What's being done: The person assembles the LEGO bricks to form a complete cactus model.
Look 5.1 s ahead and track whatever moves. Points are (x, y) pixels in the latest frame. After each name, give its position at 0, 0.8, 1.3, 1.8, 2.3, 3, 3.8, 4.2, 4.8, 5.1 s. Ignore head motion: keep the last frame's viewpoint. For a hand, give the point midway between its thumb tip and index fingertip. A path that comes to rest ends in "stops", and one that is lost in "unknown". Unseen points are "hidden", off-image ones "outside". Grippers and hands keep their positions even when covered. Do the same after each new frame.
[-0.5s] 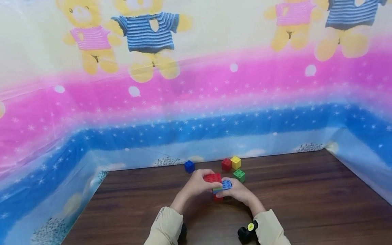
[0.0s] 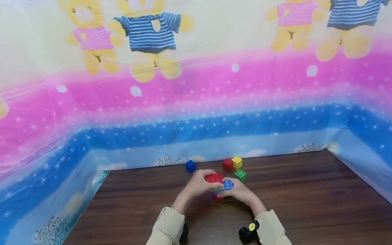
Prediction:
left hand: (217, 177) (216, 178) (216, 178) (216, 179) (216, 179) (215, 179) (214, 179) (211, 178) (201, 173) (192, 167)

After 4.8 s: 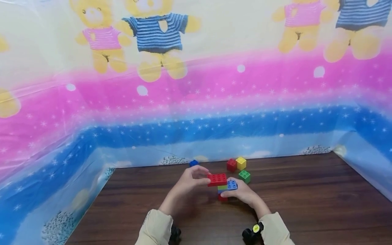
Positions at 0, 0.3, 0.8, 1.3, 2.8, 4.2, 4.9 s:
left hand: (205, 173) (196, 167) (193, 159) (192, 158) (192, 161) (187, 157) (190, 157)

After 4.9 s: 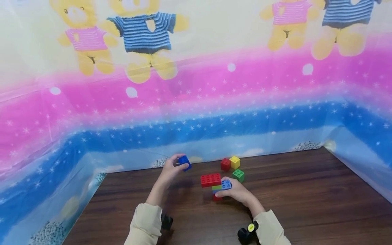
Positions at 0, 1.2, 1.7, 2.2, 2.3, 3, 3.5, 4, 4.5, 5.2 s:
dark blue square brick: (184, 163) (197, 172) (199, 174) stops
left hand: (183, 158) (198, 165) (198, 168) (198, 168) (199, 168) (201, 169) stops

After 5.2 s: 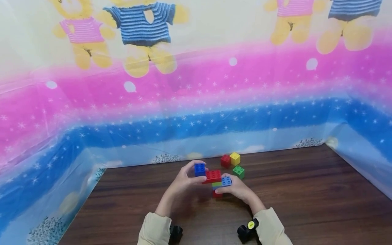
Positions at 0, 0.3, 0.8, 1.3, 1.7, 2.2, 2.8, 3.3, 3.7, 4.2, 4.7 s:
long red brick: (212, 176) (212, 176) (212, 176) (211, 177) (209, 176) (208, 176) (205, 177) (204, 177) (203, 176) (202, 176) (199, 175)
red, light blue and lime brick stack: (220, 187) (220, 187) (219, 187) (218, 188) (217, 187) (216, 188) (213, 188) (211, 188) (210, 188) (209, 188) (207, 186)
dark blue square brick: (200, 170) (199, 171) (199, 172) (198, 172) (197, 171) (195, 171) (193, 170) (191, 170) (190, 170) (189, 171) (187, 169)
left hand: (202, 168) (204, 169) (204, 170) (203, 170) (201, 169) (200, 169) (197, 169) (196, 169) (195, 168) (194, 168) (191, 166)
right hand: (212, 181) (212, 181) (212, 181) (213, 181) (218, 179) (222, 176) (216, 175) (216, 178) (214, 178) (215, 180) (217, 174)

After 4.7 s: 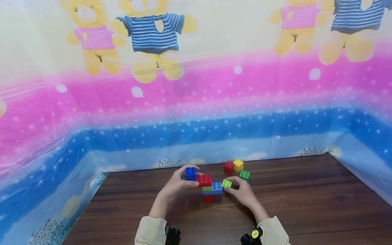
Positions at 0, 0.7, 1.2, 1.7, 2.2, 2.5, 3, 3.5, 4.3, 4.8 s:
right hand: (221, 180) (222, 174) (218, 174) stops

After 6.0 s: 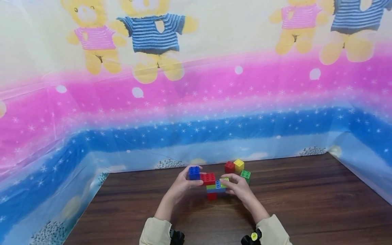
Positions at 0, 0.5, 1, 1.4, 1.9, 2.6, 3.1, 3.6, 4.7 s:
green square brick: (246, 176) (246, 176) (246, 176) (246, 176) (245, 177) (245, 177) (246, 176) (242, 171) (235, 175)
right hand: (217, 175) (227, 168) (241, 164) (242, 167) (241, 170) (240, 171) (241, 170) (238, 166) (230, 166)

